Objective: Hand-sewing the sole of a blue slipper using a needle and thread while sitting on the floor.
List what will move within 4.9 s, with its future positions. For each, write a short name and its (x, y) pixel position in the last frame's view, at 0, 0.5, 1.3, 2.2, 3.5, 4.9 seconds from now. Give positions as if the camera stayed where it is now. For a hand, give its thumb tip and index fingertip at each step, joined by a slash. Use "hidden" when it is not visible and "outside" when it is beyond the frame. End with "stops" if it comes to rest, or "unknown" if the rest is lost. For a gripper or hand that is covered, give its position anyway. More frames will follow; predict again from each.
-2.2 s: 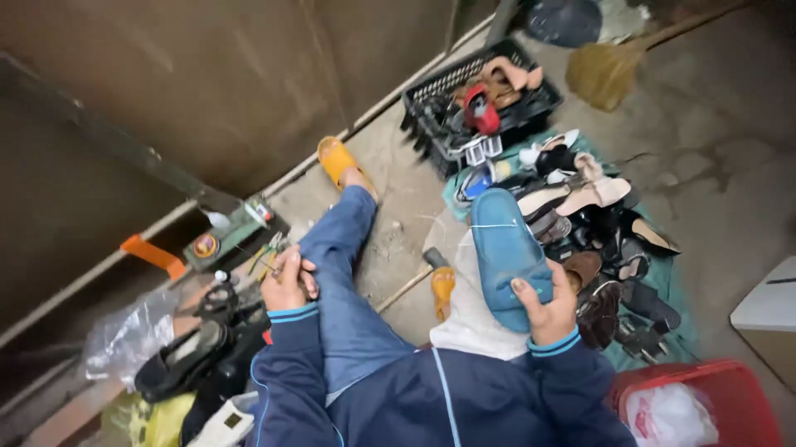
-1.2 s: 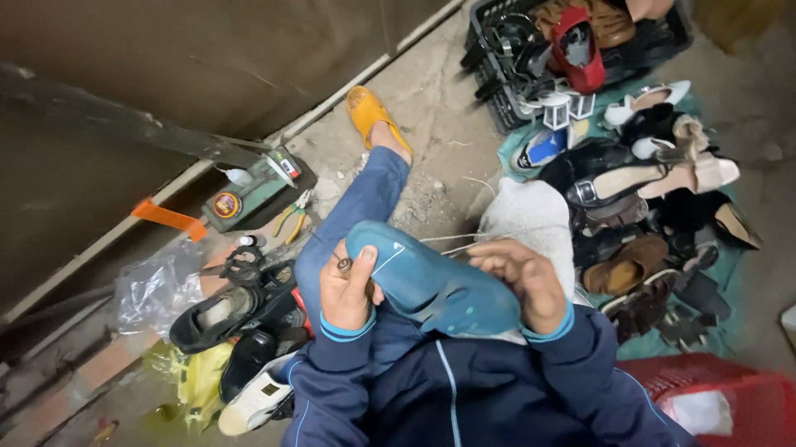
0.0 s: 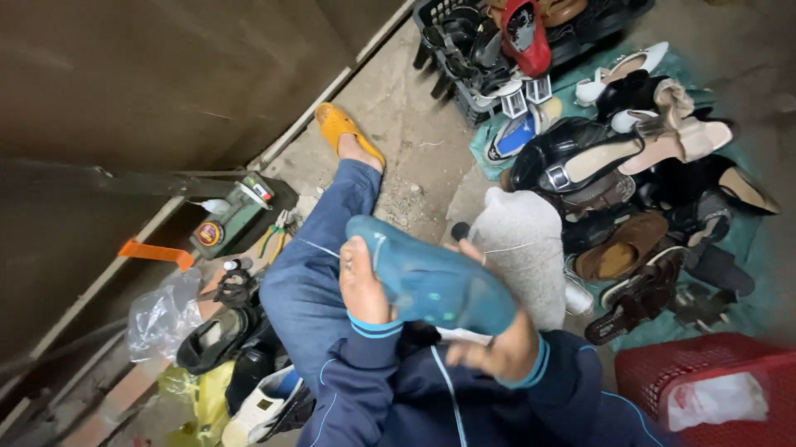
blue slipper: (430, 278) (524, 251) outside (514, 289) (513, 302) (480, 349)
sewing awl needle: hidden (309, 308) hidden (312, 288) (459, 291) (432, 307)
white thread: (378, 248) (411, 261) (419, 196) (463, 281) (388, 252) (415, 238)
left hand: (358, 247)/(372, 244) (338, 305)/(346, 293) (145, 293)/(137, 266) (334, 288)/(328, 267) (452, 313)/(459, 289) (429, 326)/(451, 306)
right hand: (442, 358)/(464, 248) (600, 250)/(580, 244) outside (582, 282)/(561, 280) (573, 292)/(566, 319) (477, 380)/(483, 329)

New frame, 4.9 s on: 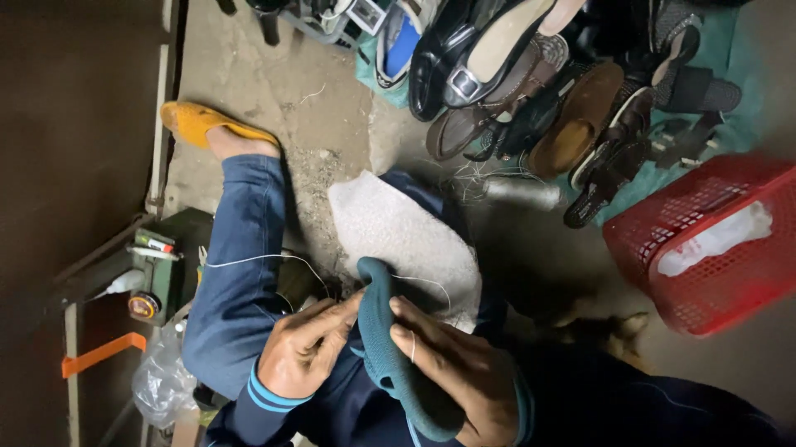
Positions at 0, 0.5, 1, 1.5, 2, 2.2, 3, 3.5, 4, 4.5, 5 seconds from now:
blue slipper: (398, 354) (376, 349) (329, 318) (330, 330) (336, 330) (340, 324) (340, 329) (336, 331) (369, 301) (364, 272) (387, 253)
sewing awl needle: (348, 307) (321, 306) (273, 284) (288, 288) (295, 281) (294, 278) (296, 284) (267, 343) (295, 320) (313, 282) (321, 252)
white thread: (274, 258) (267, 239) (228, 190) (234, 192) (324, 272) (326, 269) (324, 277) (290, 306) (291, 296) (297, 271) (330, 248)
left hand: (353, 327)/(369, 296) (334, 315)/(348, 290) (287, 303)/(274, 293) (303, 309)/(310, 292) (297, 301)/(309, 291) (297, 295)/(308, 284) (304, 299)/(314, 292) (287, 337)/(265, 357) (332, 315)/(306, 316) (317, 290)/(318, 299) (330, 258)/(323, 257)
right hand: (407, 386)/(392, 333) (386, 389)/(363, 335) (374, 399)/(339, 319) (355, 420)/(329, 318) (348, 269)/(328, 246) (343, 273)/(343, 270) (352, 285)/(319, 256) (357, 288)/(333, 277) (405, 409)/(369, 340) (403, 287)/(393, 274) (423, 251)/(444, 276)

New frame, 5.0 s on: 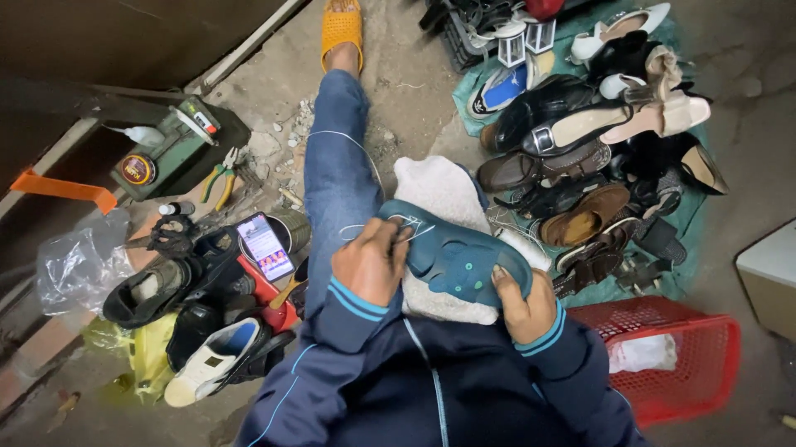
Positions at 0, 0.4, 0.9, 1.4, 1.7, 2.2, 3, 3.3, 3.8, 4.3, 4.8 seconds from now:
blue slipper: (455, 255) (458, 251) (461, 252) (479, 246) (484, 245) (468, 245) (418, 266) (407, 269) (426, 264) (466, 250) (472, 248)
sewing awl needle: (400, 228) (396, 264) hidden hidden hidden (379, 246) (355, 287) (344, 286) (367, 276) (317, 256) (435, 238)
white thread: (410, 228) (406, 238) (290, 280) (265, 295) (255, 306) (408, 226) (376, 224) (375, 219) (303, 265) (364, 227) (363, 256)
left hand: (407, 237)/(399, 233) (400, 284)/(404, 288) (87, 361)/(90, 376) (47, 377)/(60, 384) (54, 386)/(34, 388) (377, 264)/(374, 239) (378, 280)/(385, 258) (368, 275)/(376, 259) (388, 268)/(396, 251) (336, 263)/(329, 233) (423, 271)/(432, 238)
right hand: (493, 265)/(499, 294) (496, 265)/(497, 268) (510, 270)/(510, 289) (530, 270)/(515, 264) (536, 260)/(526, 268) (518, 272)/(505, 277) (438, 308)/(445, 265) (431, 351)/(437, 289) (534, 298)/(523, 281) (521, 267)/(509, 271) (534, 254)/(528, 258)

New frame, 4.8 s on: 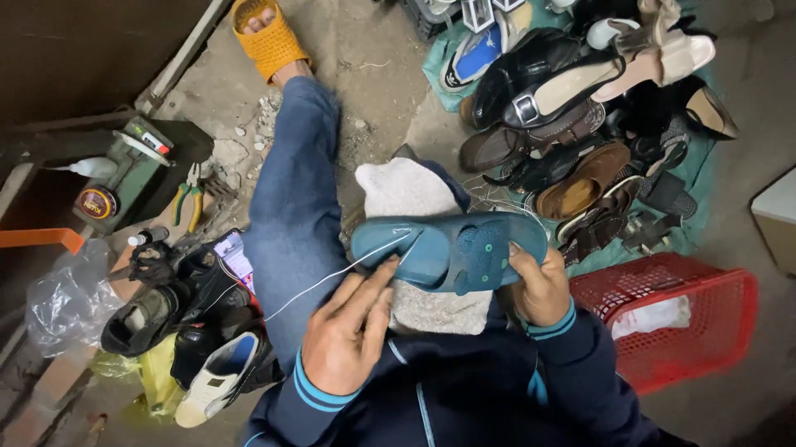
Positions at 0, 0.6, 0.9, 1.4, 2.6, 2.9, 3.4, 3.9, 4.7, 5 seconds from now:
blue slipper: (449, 252) (451, 253) (452, 255) (412, 300) (398, 321) (367, 325) (362, 317) (368, 311) (362, 306) (365, 314)
sewing awl needle: (398, 261) (401, 257) (398, 257) (354, 272) (327, 291) (331, 284) (335, 276) stops
white thread: (333, 276) (337, 278) (334, 277) (492, 255) (462, 309) (415, 258) (384, 270) (379, 256) (373, 254) (376, 266)
left hand: (389, 298)/(395, 261) (391, 292)/(398, 257) (386, 295)/(395, 259) (336, 305)/(359, 277) (349, 292)/(364, 274) (325, 301)/(345, 280) (333, 279)/(350, 278) (334, 271)/(347, 275) (324, 273)/(343, 267) (331, 279)/(346, 282)
right hand: (514, 252)/(508, 257) (515, 249)/(513, 256) (512, 256)/(513, 268) (432, 349)/(431, 285) (416, 361)/(397, 320) (489, 280)/(492, 288) (399, 279)/(396, 274) (398, 260)/(396, 228) (386, 253)/(370, 237) (398, 271)/(373, 240)

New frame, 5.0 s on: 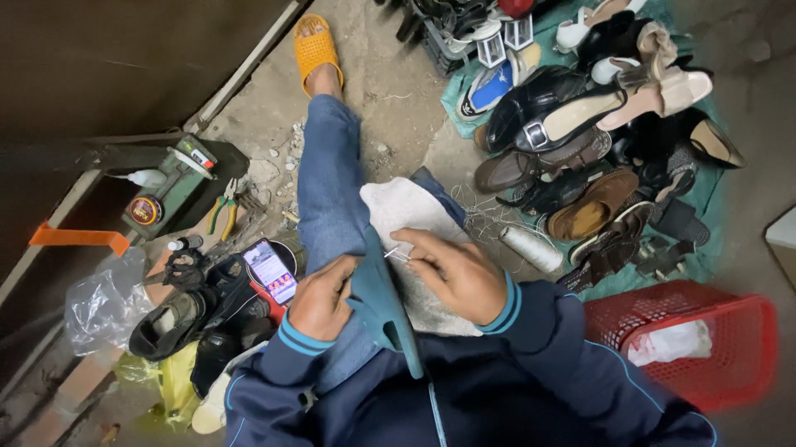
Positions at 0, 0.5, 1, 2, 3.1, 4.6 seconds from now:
blue slipper: (386, 303) (373, 309) (400, 291) (454, 256) (458, 259) (455, 249)
sewing awl needle: (361, 264) (296, 314) (325, 303) (383, 279) (408, 229) hidden
white thread: (398, 256) (366, 264) (335, 266) (350, 262) (417, 234) hidden
left hand: (356, 267)/(370, 273) (325, 305)/(300, 334) (363, 300)/(332, 301) (403, 273)/(399, 280) (412, 227)/(406, 232) unknown
right hand: (418, 262)/(396, 231) (411, 271)/(402, 247) (491, 315)/(467, 315) (514, 250)/(500, 267) (502, 273)/(504, 266) (506, 254)/(502, 248)

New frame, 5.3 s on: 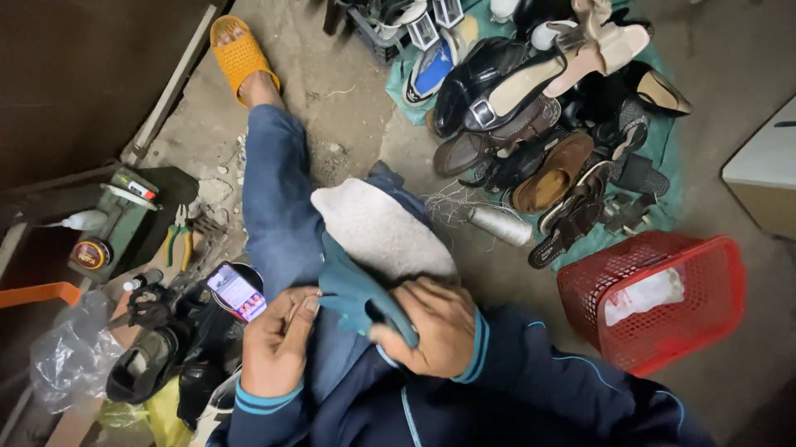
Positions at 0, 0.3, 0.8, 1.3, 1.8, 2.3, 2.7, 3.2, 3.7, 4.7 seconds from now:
blue slipper: (363, 293) (368, 297) (393, 260) (416, 242) (415, 245) (415, 244) (395, 265) (378, 290) (377, 294) (370, 316)
sewing awl needle: (291, 315) (294, 319) (342, 280) (351, 261) (365, 250) (366, 248) (330, 269) (326, 287) (320, 290) (307, 309)
white thread: (321, 296) (450, 244) (265, 323) (312, 284) (302, 296) (300, 295) (415, 228) (412, 272) (415, 291) (405, 306)
left hand: (314, 306)/(324, 296) (313, 314)/(322, 298) (342, 291)/(343, 277) (348, 298)/(347, 264) (361, 283)/(362, 250) (360, 279)/(361, 247) (325, 293)/(337, 262) (325, 302)/(338, 277) (323, 299)/(336, 278) (321, 306)/(336, 295)
right hand: (376, 333)/(394, 293) (560, 199)/(542, 236) (434, 275)/(428, 281) (471, 245)/(469, 230) (464, 247)/(466, 232) (464, 243)/(464, 240) (431, 287)/(426, 276) (402, 326)/(396, 277) (392, 329)/(391, 281) (387, 338)/(373, 301)

